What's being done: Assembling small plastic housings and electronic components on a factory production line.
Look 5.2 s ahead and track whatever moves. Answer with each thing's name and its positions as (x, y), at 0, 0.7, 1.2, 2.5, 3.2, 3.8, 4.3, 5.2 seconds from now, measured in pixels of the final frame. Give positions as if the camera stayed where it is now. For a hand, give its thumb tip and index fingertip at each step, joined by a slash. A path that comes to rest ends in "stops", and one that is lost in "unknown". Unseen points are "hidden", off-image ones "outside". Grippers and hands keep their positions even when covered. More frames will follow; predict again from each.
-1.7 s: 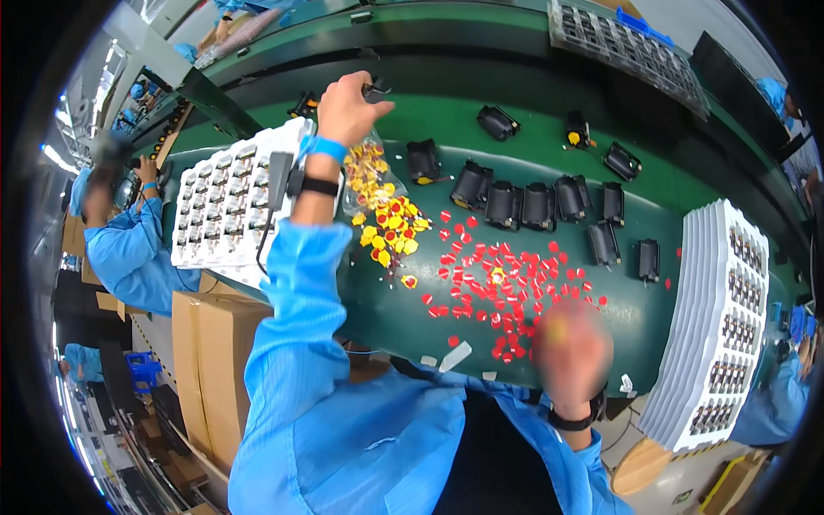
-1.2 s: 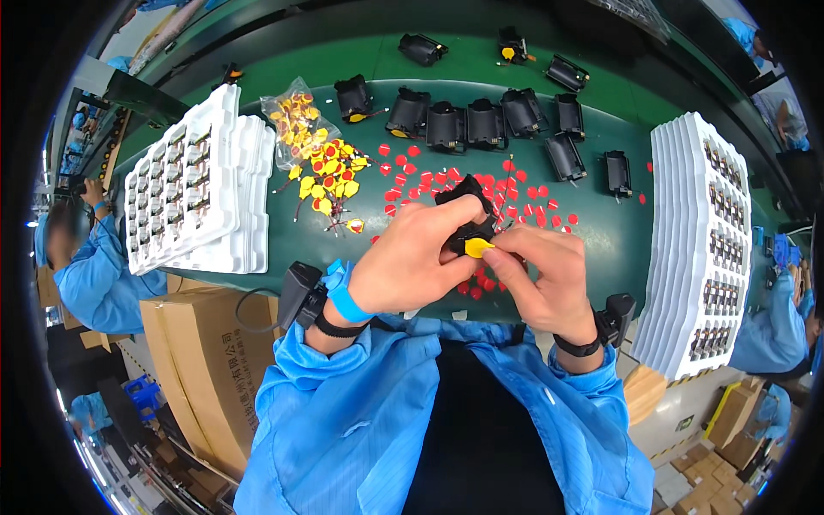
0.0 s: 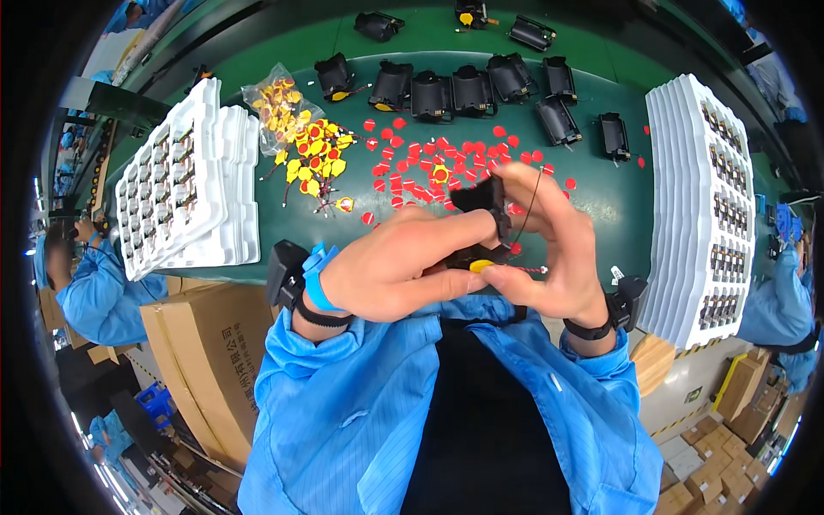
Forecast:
black plastic housing: (484, 219) (475, 222) (487, 235) (553, 218) (553, 218) (535, 248) (524, 255) (518, 255)
yellow wired disc: (482, 267) (478, 232) (497, 247) hidden hidden hidden hidden hidden
small printer mechanism: hidden hidden hidden (194, 153) (562, 272) (572, 247) (563, 240) (545, 234)
left hand: (477, 288)/(486, 253) (474, 219)/(480, 220) (483, 247)/(482, 229) (191, 156)/(196, 141) (514, 275)/(563, 229) (509, 277)/(544, 206) (499, 293)/(530, 214) (494, 285)/(515, 208)
right hand: (479, 275)/(493, 201) (493, 223)/(478, 198) (478, 254)/(482, 207) (586, 258)/(606, 203) (540, 302)/(565, 239) (558, 288)/(568, 252) (553, 285)/(560, 245) (542, 287)/(538, 240)

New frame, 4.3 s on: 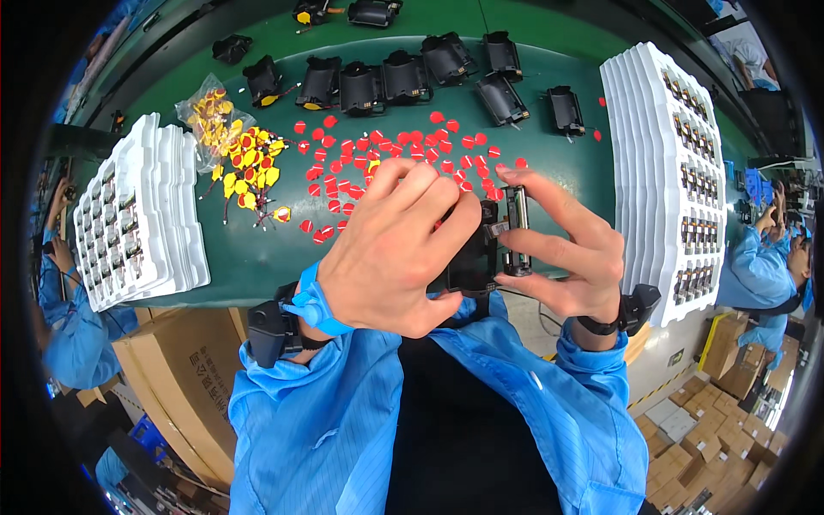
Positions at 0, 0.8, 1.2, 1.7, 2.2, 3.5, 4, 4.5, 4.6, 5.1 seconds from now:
black plastic housing: (471, 251) (464, 252) (458, 254) (453, 259) (453, 281) (451, 258) (449, 263) (438, 267) (435, 266) (400, 240)
small printer mechanism: (514, 230) (493, 226) (497, 247) (489, 258) (496, 281) (483, 246) (472, 246) (465, 259) (464, 256) hidden
left hand: (448, 294)/(472, 207) (441, 286)/(454, 202) (440, 296)/(452, 207) (433, 304)/(451, 210) (429, 317)/(458, 227) (450, 259)/(457, 220) (440, 275)/(454, 232) (442, 255)/(446, 225) (437, 252)/(442, 225) (420, 242)/(389, 172)
right hand: (508, 279)/(510, 237) (495, 283)/(485, 233) (504, 299)/(485, 253) (484, 309)/(489, 228) (495, 322)/(503, 254) (479, 261)/(484, 255) (463, 261)/(487, 273) (468, 244)/(466, 273) (465, 248)/(465, 268) (435, 223)/(448, 224)

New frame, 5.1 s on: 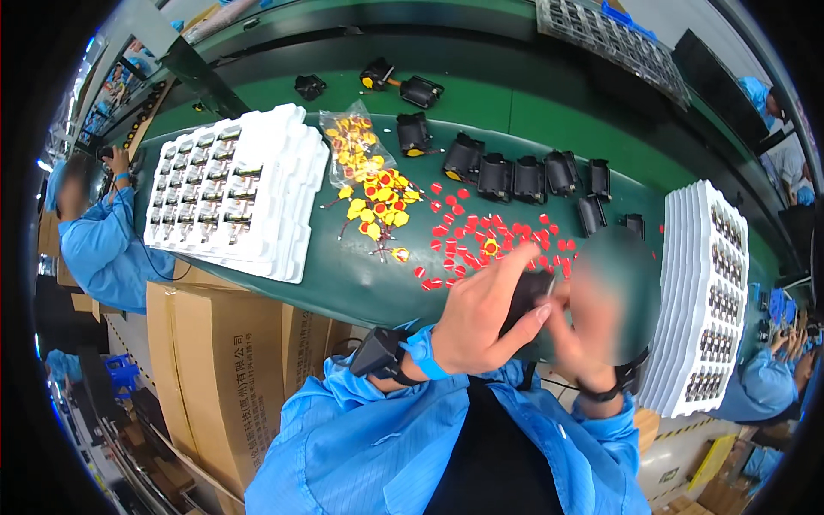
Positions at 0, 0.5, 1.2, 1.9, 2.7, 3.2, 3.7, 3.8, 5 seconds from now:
black plastic housing: (528, 301) (627, 144) (607, 130) stops
yellow wired disc: hidden (622, 152) (602, 137) stops
black plastic housing: (309, 86) (309, 86) (309, 86) (309, 86) (449, 205) (493, 229) stops
yellow wired disc: hidden hidden hidden (528, 286) (559, 298) (553, 296) (556, 335) (552, 333) (579, 323)
left hand: (537, 307)/(534, 252) (301, 202)/(276, 166) (358, 204)/(352, 200) (415, 158)/(420, 134) (435, 249)/(439, 238) (540, 313)/(538, 308) (499, 338)/(501, 336) (507, 345)/(507, 341) (450, 262)/(425, 256)
right hand: (542, 297)/(551, 301) (632, 137)/(639, 144) (565, 308)/(566, 303) (540, 283)/(530, 297) (570, 304)/(560, 312) (569, 294)/(555, 313) (560, 329)/(554, 352) (558, 329)/(547, 348) (591, 321)/(581, 341)

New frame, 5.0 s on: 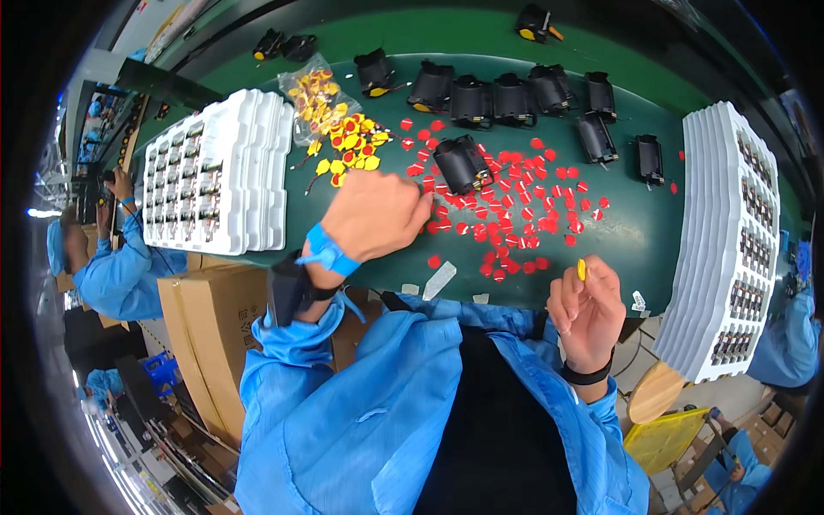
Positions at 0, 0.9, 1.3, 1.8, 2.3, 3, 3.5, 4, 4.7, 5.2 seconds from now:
black plastic housing: (462, 165) (497, 226) (513, 253) (579, 252) (597, 240) (597, 240) (596, 243) (575, 262) (563, 267) (560, 270)
yellow wired disc: (582, 269) (502, 253) (513, 284) hidden hidden hidden hidden hidden hidden hidden
small printer mechanism: hidden hidden hidden (187, 190) (219, 159) (553, 307) (664, 284) (626, 287) (606, 272) (603, 279)
left hand: (428, 208)/(400, 204) (489, 274)/(497, 242) (506, 299)/(508, 267) (468, 274)/(461, 224) (223, 165)/(229, 149) (514, 327)/(545, 313) (573, 265)/(600, 210) (536, 287)/(577, 226) (535, 298)/(574, 227) (533, 302)/(573, 226)
right hand: (596, 266)/(584, 290) (516, 258)/(521, 258) (512, 289)/(512, 209) (578, 288)/(594, 245) (634, 270)/(643, 218) (534, 343)/(552, 278) (631, 305)/(675, 249) (596, 325)/(626, 246) (585, 309)/(595, 249) (582, 318)/(593, 262)

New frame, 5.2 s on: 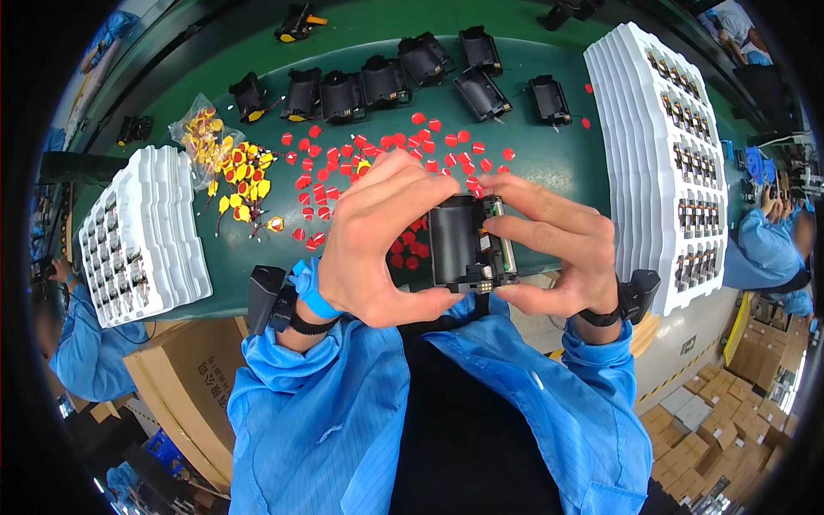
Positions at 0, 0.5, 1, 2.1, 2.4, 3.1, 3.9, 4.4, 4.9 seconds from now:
black plastic housing: (460, 242) (450, 256) (464, 249) (454, 256) (433, 245) (411, 8) (244, 32) stops
yellow wired disc: hidden hidden hidden hidden hidden (426, 23) (358, 17) stops
small printer mechanism: (501, 241) (488, 256) (486, 232) (489, 250) (463, 235) hidden hidden hidden hidden
black plastic housing: (143, 127) (143, 127) (143, 127) (143, 127) (143, 127) (143, 127) (128, 148) (153, 148) (214, 153)
left hand: (440, 284)/(456, 192) (435, 297)/(448, 201) (458, 285)/(454, 196) (449, 259)/(443, 224) (443, 250)/(440, 215) (153, 310)/(146, 310) (130, 156)/(127, 155) (136, 138)/(131, 137) (164, 69)/(162, 67)
right hand: (504, 285)/(495, 223) (493, 304)/(487, 236) (490, 236)/(488, 228) (485, 263)/(481, 249) (460, 254)/(475, 256) outside (566, 243)/(564, 250) (532, 248)/(532, 251) (450, 209)/(451, 202)

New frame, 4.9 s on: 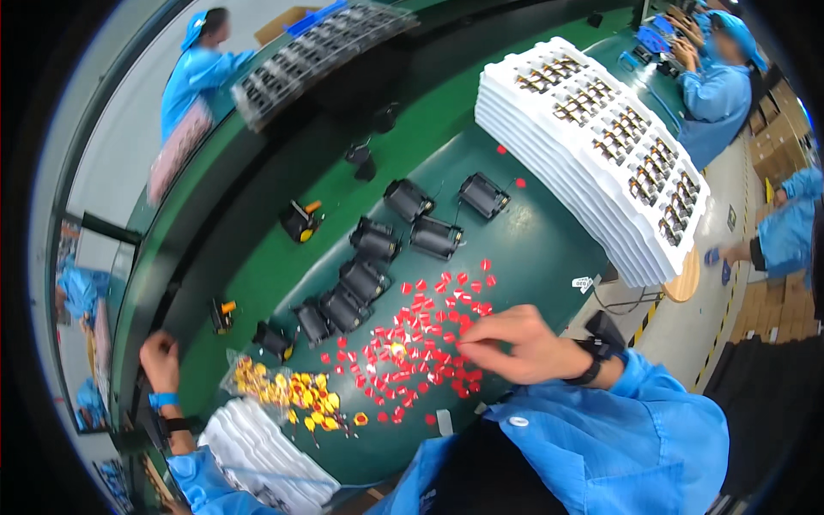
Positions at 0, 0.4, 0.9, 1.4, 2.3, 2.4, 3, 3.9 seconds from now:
black plastic housing: (274, 398) (407, 369) (478, 224) (464, 223) stops
yellow wired disc: (360, 418) (360, 418) (360, 418) (383, 414) (434, 401) (437, 397) (467, 387) (483, 343)
left hand: (175, 340)/(173, 339) (451, 440)/(457, 415) (415, 478)/(408, 475) (371, 420)/(366, 417) (435, 411)/(426, 407) (440, 406)/(432, 403) (472, 399)/(475, 396) (386, 419)/(384, 423)
right hand: (467, 351)/(464, 346) (441, 371)/(439, 371) (491, 217)/(494, 202) (485, 286)/(477, 275) (447, 407)/(442, 401) (449, 403)/(446, 398) (471, 381)/(473, 393) (493, 327)/(497, 341)

